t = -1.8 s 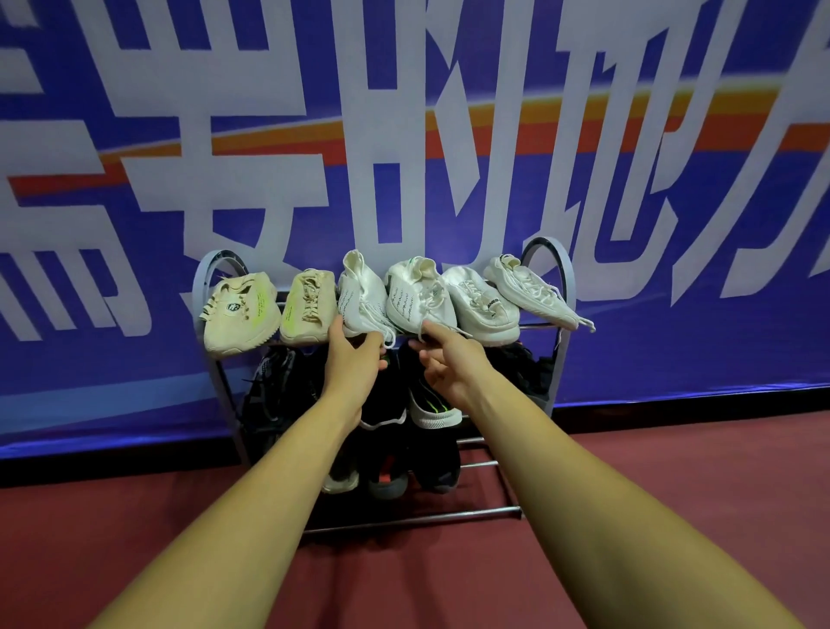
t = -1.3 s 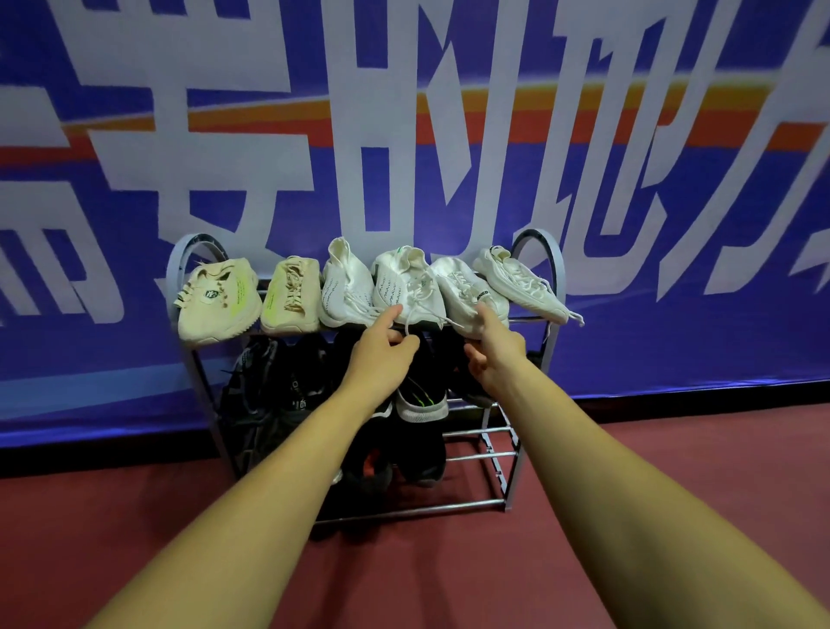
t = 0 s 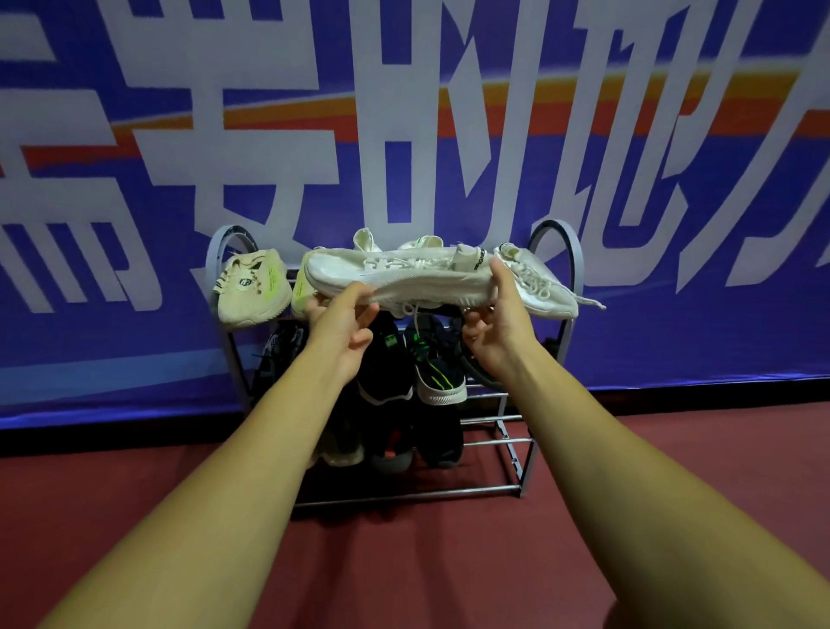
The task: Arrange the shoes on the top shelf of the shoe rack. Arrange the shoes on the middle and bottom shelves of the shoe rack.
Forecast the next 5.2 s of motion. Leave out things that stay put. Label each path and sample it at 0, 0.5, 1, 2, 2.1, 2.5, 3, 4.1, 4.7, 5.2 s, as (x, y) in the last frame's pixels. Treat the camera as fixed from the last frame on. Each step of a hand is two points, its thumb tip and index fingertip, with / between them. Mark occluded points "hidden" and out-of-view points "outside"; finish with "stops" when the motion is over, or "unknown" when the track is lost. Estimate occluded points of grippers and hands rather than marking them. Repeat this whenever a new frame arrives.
white knit sneaker: (402, 276) (412, 282) (445, 265) (483, 265) (483, 260) (481, 269) stops
black and grey patterned sneaker: (340, 354) (340, 354) (340, 354) (340, 354) (340, 354) (340, 354) (340, 354) (316, 365) (324, 359) (365, 374)
left hand: (373, 292)/(344, 286) (354, 302)/(356, 295) (421, 280)/(416, 289) (488, 297)/(467, 278) (486, 296)/(475, 280) (484, 293)/(472, 277) (432, 329)/(437, 298) (316, 418)/(315, 380) (319, 401)/(315, 340) (340, 393)/(334, 371)
right hand: (487, 261)/(470, 280) (486, 266)/(481, 275) (459, 288)/(458, 281) (506, 295)/(516, 284) (506, 294)/(515, 285) (510, 283)/(504, 286) (491, 312)/(487, 312) (317, 397)/(339, 372) (335, 352)/(347, 361) (399, 366)/(397, 367)

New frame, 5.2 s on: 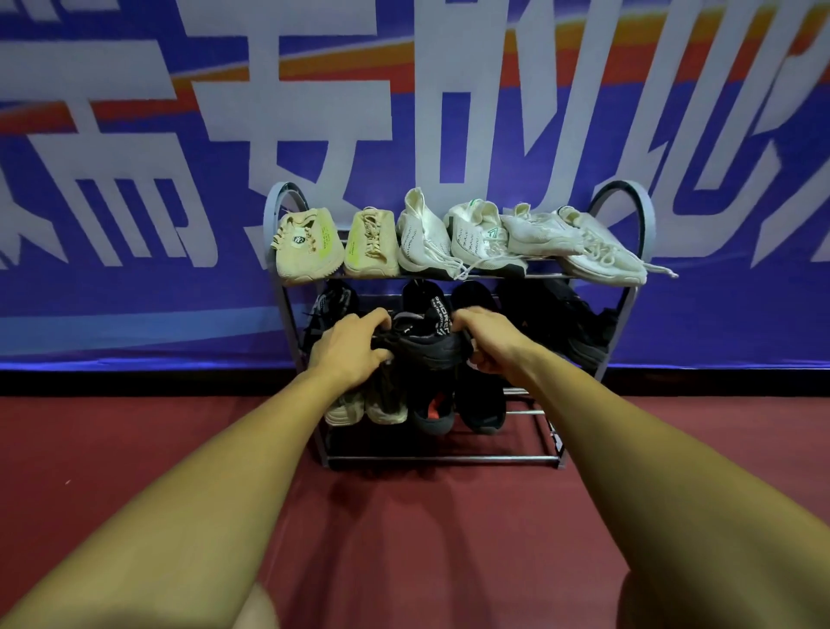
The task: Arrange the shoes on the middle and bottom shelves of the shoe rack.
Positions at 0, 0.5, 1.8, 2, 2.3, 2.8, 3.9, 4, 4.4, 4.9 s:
black and grey patterned sneaker: (424, 332) (436, 361) (402, 332) (382, 324) (381, 322) (374, 315) stops
black sneaker with white sole and green stripes: (475, 298) (475, 298) (475, 298) (475, 298) (475, 298) (475, 298) (477, 311) (478, 315) (481, 318) (490, 317)
left hand: (391, 352)/(386, 330) (417, 399)/(400, 356) (367, 340)/(384, 333) (352, 325)/(362, 332) (371, 330)/(362, 324) (368, 342)/(350, 322) (424, 361)/(416, 344) (438, 365)/(430, 347) (445, 367)/(438, 355) (446, 359)/(449, 350)
right hand: (453, 328)/(451, 329) (458, 336)/(472, 339) (423, 338)/(427, 325) (392, 341)/(406, 340) (399, 354)/(399, 343) (391, 345)/(400, 328) (456, 352)/(451, 342) (465, 351)/(467, 346) (480, 344)/(488, 342) (484, 335)/(486, 335)

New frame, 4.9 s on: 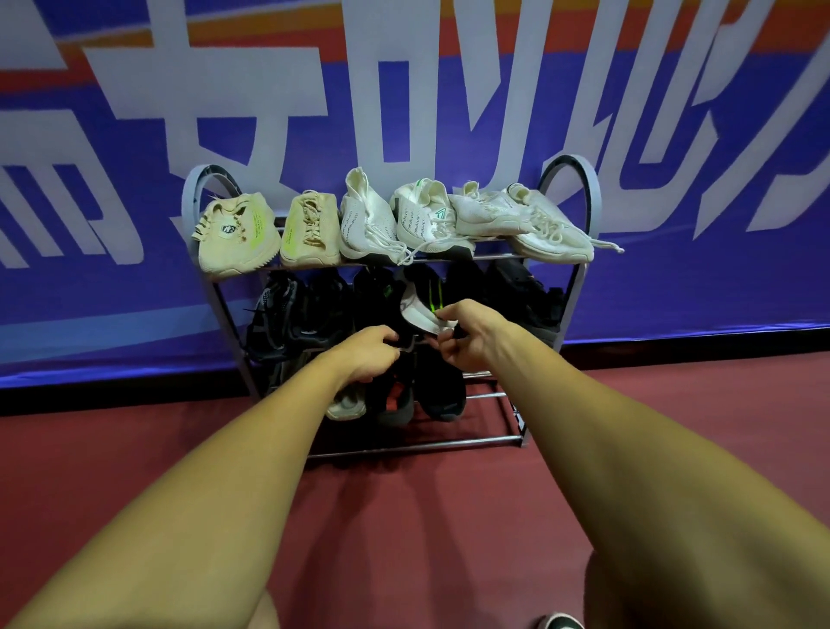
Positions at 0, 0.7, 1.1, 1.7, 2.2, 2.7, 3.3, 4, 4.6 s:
black sneaker with white sole and green stripes: (427, 306) (392, 326) (416, 323) (417, 308) (384, 309) (395, 305) (430, 325) (441, 299) (444, 296)
left hand: (397, 350)/(401, 340) (356, 305)/(353, 322) (368, 299)/(367, 316) (379, 285)/(366, 316) (348, 302)/(340, 319) (400, 295)/(385, 310) (425, 308)/(412, 297) (440, 331)/(425, 324) (432, 325)/(426, 336)
right hand: (436, 322)/(438, 322) (434, 309)/(432, 330) (455, 309)/(443, 331) (445, 312)/(444, 318) (464, 299)/(465, 316) (459, 319)/(465, 319) (463, 353)/(466, 348) (462, 339)/(459, 320) (462, 340)/(458, 328)

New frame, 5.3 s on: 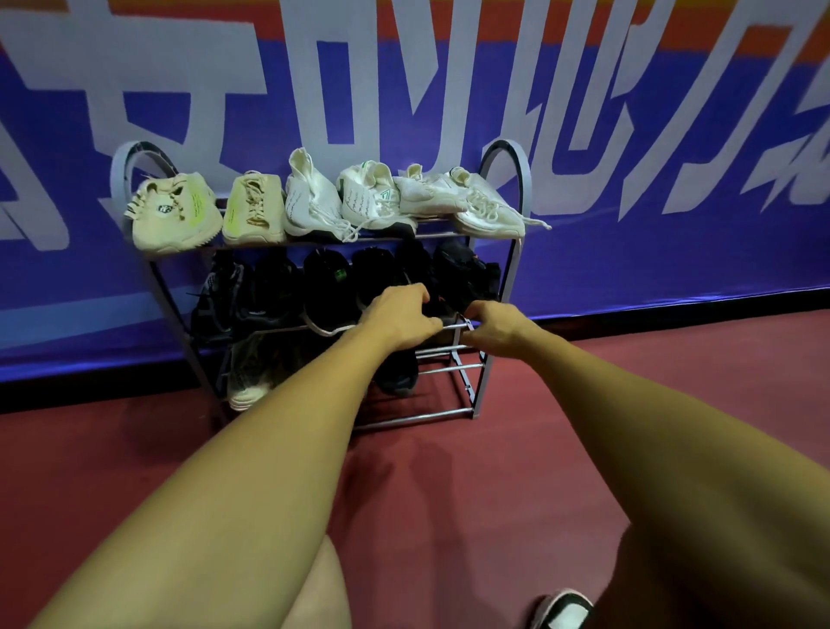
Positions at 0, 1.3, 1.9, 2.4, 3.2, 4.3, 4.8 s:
black sneaker with orange logo: (464, 275) (463, 279) (432, 304) (387, 311) (420, 344) (461, 293) (467, 275)
left hand: (436, 324)/(426, 302) (440, 338)/(441, 314) (401, 325)/(405, 282) (397, 343)/(390, 319) (403, 324)/(387, 308) (444, 294)/(445, 302) (459, 298)/(451, 284)
right hand: (461, 335)/(463, 322) (456, 304)/(475, 285) (463, 349)/(473, 321) (458, 323)/(444, 299) (466, 289)/(477, 302) (484, 316)/(484, 317) (485, 309)/(486, 299)

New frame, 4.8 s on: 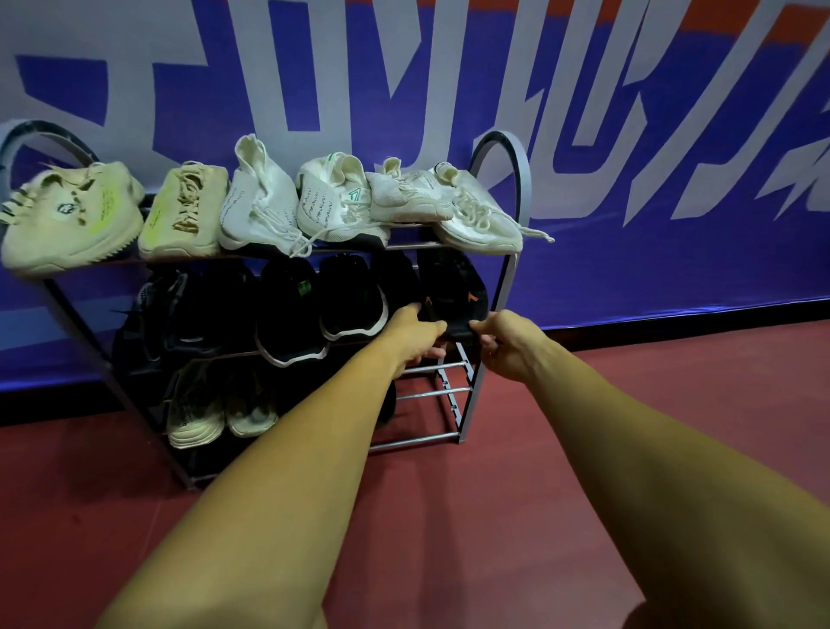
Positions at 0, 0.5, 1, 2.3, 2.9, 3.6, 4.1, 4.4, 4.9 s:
cream sneaker with grey side stripe: (195, 407) (195, 407) (195, 407) (195, 407) (195, 407) (182, 418) (186, 404) (187, 413) (173, 418)
left hand: (443, 322)/(434, 303) (428, 328)/(421, 318) (377, 326)/(380, 363) (364, 351)/(355, 352) (299, 376)/(287, 353) (176, 433)/(180, 407) (183, 435)/(179, 428) (165, 441)/(172, 432) (137, 434)/(157, 407)
right hand: (473, 333)/(475, 322) (483, 310)/(498, 312) (418, 338)/(414, 358) (463, 332)/(460, 326) (387, 361)/(396, 373) (231, 423)/(244, 425) (185, 434)/(192, 434) (188, 436)/(197, 441) (179, 422)/(181, 422)

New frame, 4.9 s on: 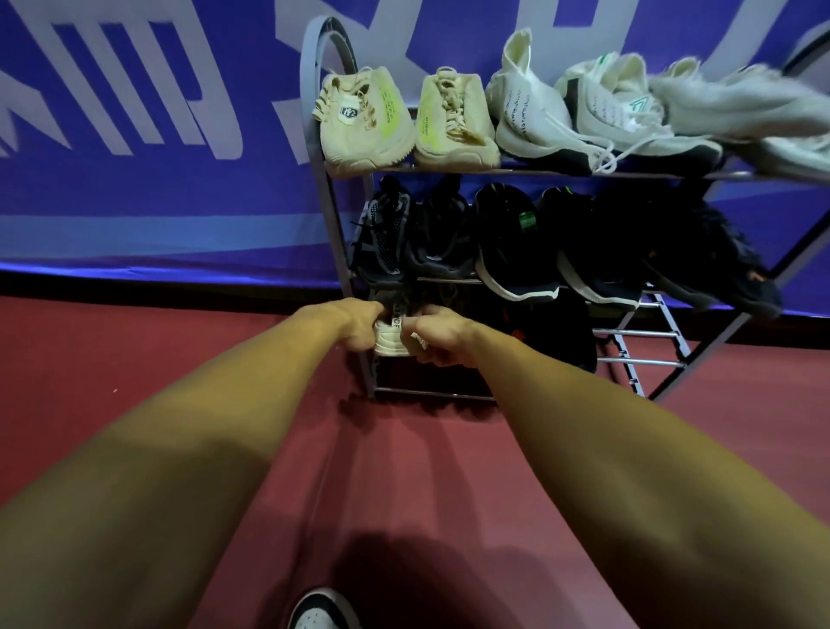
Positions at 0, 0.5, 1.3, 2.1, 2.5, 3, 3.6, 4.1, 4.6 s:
cream sneaker with grey side stripe: (393, 331) (462, 373) (448, 392) (426, 353) (399, 338) (396, 324) (393, 333) (389, 318) (389, 318)
left hand: (370, 339)/(378, 317) (445, 365)/(468, 353) (451, 336)/(428, 361) (410, 361)/(414, 339) (382, 368)/(380, 366) (372, 341)/(374, 342) (404, 337)/(396, 350) (485, 367)/(481, 341) (475, 354)/(485, 327)
right hand: (405, 335)/(406, 336) (491, 361)/(507, 352) (472, 375)/(483, 390) (453, 371)/(450, 368) (412, 326)/(418, 329) (399, 350)/(410, 332) (444, 352)/(437, 339) (519, 362)/(513, 354) (502, 345)/(507, 357)

